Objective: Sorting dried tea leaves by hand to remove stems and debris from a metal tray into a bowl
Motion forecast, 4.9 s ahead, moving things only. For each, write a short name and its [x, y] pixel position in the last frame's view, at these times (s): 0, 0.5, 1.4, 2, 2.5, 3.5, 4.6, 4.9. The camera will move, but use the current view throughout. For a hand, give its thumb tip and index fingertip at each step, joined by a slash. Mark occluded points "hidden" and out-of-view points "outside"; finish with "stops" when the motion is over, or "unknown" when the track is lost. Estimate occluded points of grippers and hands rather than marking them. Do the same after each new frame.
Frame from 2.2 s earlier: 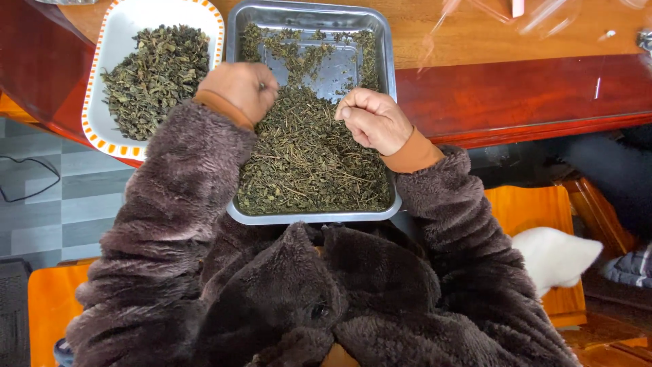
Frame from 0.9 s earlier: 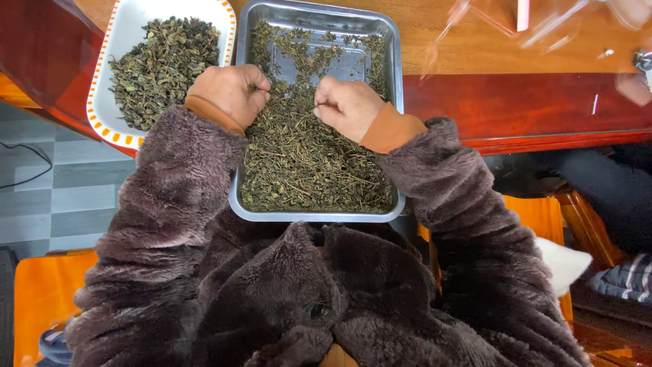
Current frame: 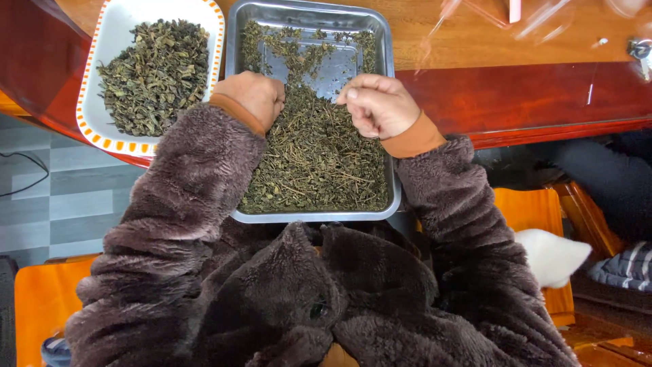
small handful of dried tea leaves: hidden [362, 119] [352, 112] [345, 110] [338, 109] hidden [327, 131] hidden
left hand: [277, 102]/[279, 106] [273, 92]/[274, 97] [270, 99]/[267, 106] [270, 100]/[264, 106] [275, 109]/[278, 111] [303, 160]/[306, 163] [286, 127]/[289, 128] [281, 122]/[287, 125]
right hand: [350, 90]/[340, 98] [346, 99]/[336, 102] [337, 87]/[330, 94] [380, 120]/[372, 115] [332, 119]/[322, 115] [363, 99]/[353, 103] [327, 133]/[315, 128] [320, 119]/[315, 125]

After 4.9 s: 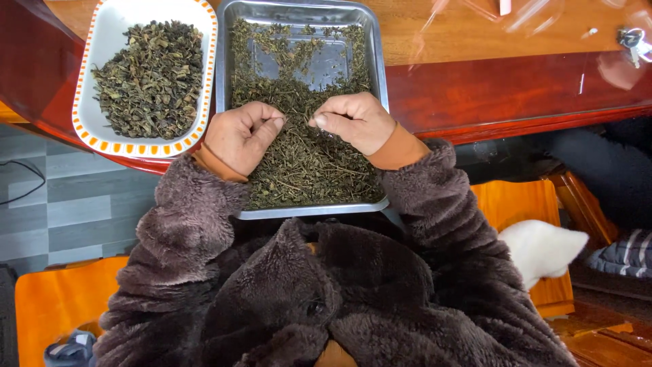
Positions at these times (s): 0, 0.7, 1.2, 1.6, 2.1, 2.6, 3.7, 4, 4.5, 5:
small handful of dried tea leaves: hidden hidden hidden hidden [226, 132] hidden hidden hidden hidden [246, 130]
left hand: [277, 120]/[283, 123] [258, 118]/[263, 111] [278, 130]/[279, 127] [263, 115]/[269, 122] [229, 106]/[248, 106] [291, 124]/[294, 119] [248, 96]/[257, 111] [246, 98]/[253, 121] [246, 94]/[253, 104] [251, 106]/[250, 106]
right hand: [315, 116]/[310, 122] [316, 127]/[315, 134] [327, 128]/[333, 132] [337, 105]/[341, 112] [302, 118]/[298, 121] [352, 98]/[351, 101] [349, 130]/[351, 131] [348, 108]/[347, 119] [356, 101]/[350, 102] [336, 112]/[327, 111]

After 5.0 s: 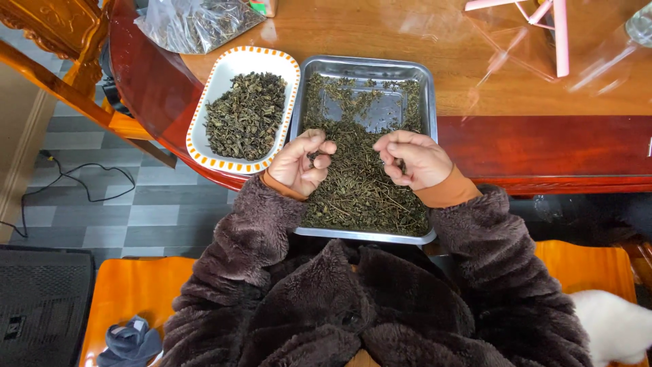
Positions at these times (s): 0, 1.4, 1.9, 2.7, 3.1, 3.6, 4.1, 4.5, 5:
small handful of dried tea leaves: [400, 164] hidden hidden hidden [418, 172] [411, 166] [405, 161] [400, 157] [411, 157]
small handful of dried tea leaves: [312, 158] hidden hidden [327, 149] [328, 149] [324, 145] [328, 145] [330, 146] [322, 146]
left hand: [319, 139]/[318, 139] [377, 176]/[372, 176] [335, 148]/[338, 151] [334, 149]/[337, 151] [335, 148]/[339, 151] [332, 145]/[335, 145] [332, 145]/[338, 141] [334, 146]/[341, 144] [339, 147]/[338, 147]
right hand: [391, 150]/[383, 148] [395, 145]/[394, 143] [399, 167]/[396, 167] [410, 174]/[405, 172] [420, 153]/[411, 161] [362, 160]/[353, 158] [380, 140]/[379, 140] [388, 136]/[383, 139] [401, 147]/[400, 141]

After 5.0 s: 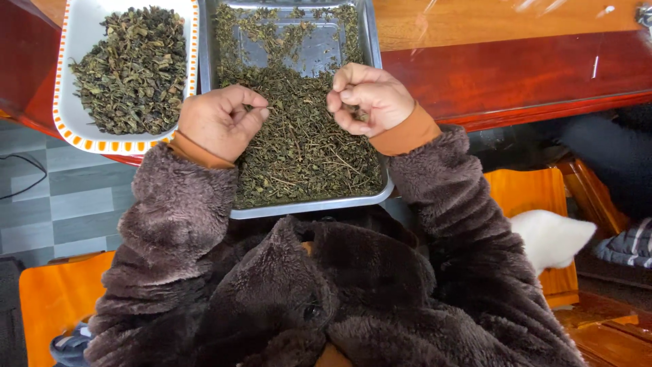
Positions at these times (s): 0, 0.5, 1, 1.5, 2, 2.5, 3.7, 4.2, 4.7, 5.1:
small handful of dried tea leaves: [354, 110] hidden hidden hidden [356, 113] [354, 124] hidden hidden hidden hidden
small handful of dried tea leaves: [246, 108] [241, 111] [237, 114] [232, 117] hidden hidden hidden hidden hidden hidden
left hand: [267, 107]/[267, 106] [314, 121]/[307, 115] [296, 92]/[299, 98] [233, 94]/[244, 97] [225, 94]/[238, 105] [243, 147]/[242, 140] outside/[37, 10] [104, 32]/[103, 39] [275, 115]/[281, 102] [282, 130]/[283, 118]
right hand: [342, 99]/[339, 92] [339, 100]/[329, 103] [328, 116]/[320, 117] [316, 107]/[318, 114] [345, 91]/[341, 101] [343, 112]/[335, 104] unknown

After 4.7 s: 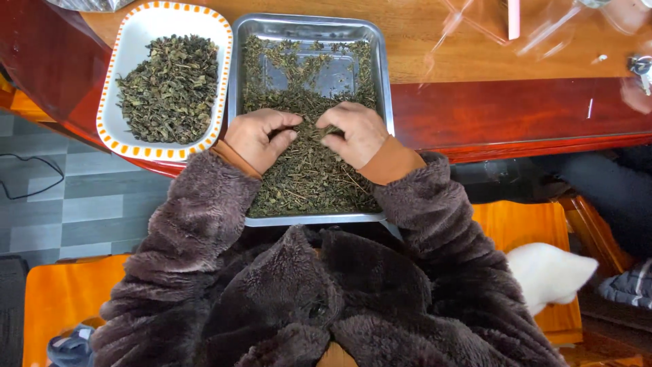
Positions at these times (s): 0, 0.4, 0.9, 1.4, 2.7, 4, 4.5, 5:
pinch of dried tea leaves: hidden hidden hidden hidden [360, 95] hidden hidden [361, 122]
left hand: [295, 133]/[301, 122] [299, 148]/[300, 137] [293, 131]/[298, 134] [296, 120]/[304, 115] [301, 102]/[304, 88] [293, 100]/[302, 87] [290, 104]/[296, 88] [305, 114]/[307, 103]
right hand: [322, 137]/[319, 130] [333, 138]/[330, 129] [339, 131]/[339, 137] [353, 135]/[350, 129] [362, 90]/[353, 91] [351, 88]/[359, 97] [379, 122]/[374, 122] [347, 126]/[342, 124]

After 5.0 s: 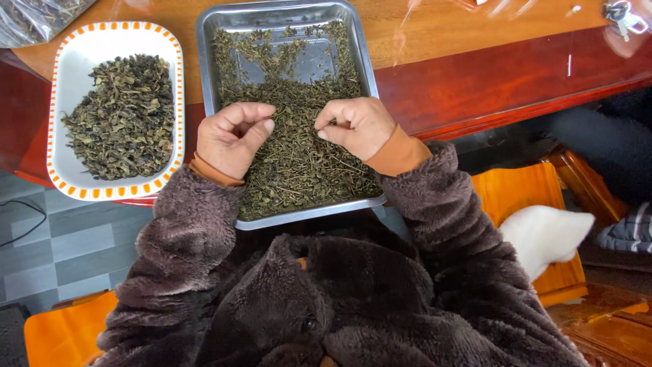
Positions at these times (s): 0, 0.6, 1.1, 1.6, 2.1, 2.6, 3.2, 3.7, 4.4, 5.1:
left hand: [274, 122]/[274, 110] [285, 134]/[290, 135] [282, 128]/[283, 131] [294, 151]/[298, 150] [281, 142]/[287, 142] [280, 137]/[286, 138] [271, 126]/[277, 122] [250, 144]/[256, 143] [260, 150]/[258, 154] [303, 187]/[306, 179]
right hand: [320, 128]/[315, 127] [316, 140]/[318, 141] [323, 122]/[330, 129] [319, 149]/[306, 145] [340, 144]/[338, 141] [320, 147]/[314, 147] [301, 177]/[282, 165] [328, 131]/[319, 123] [303, 173]/[290, 165] [343, 178]/[347, 175]

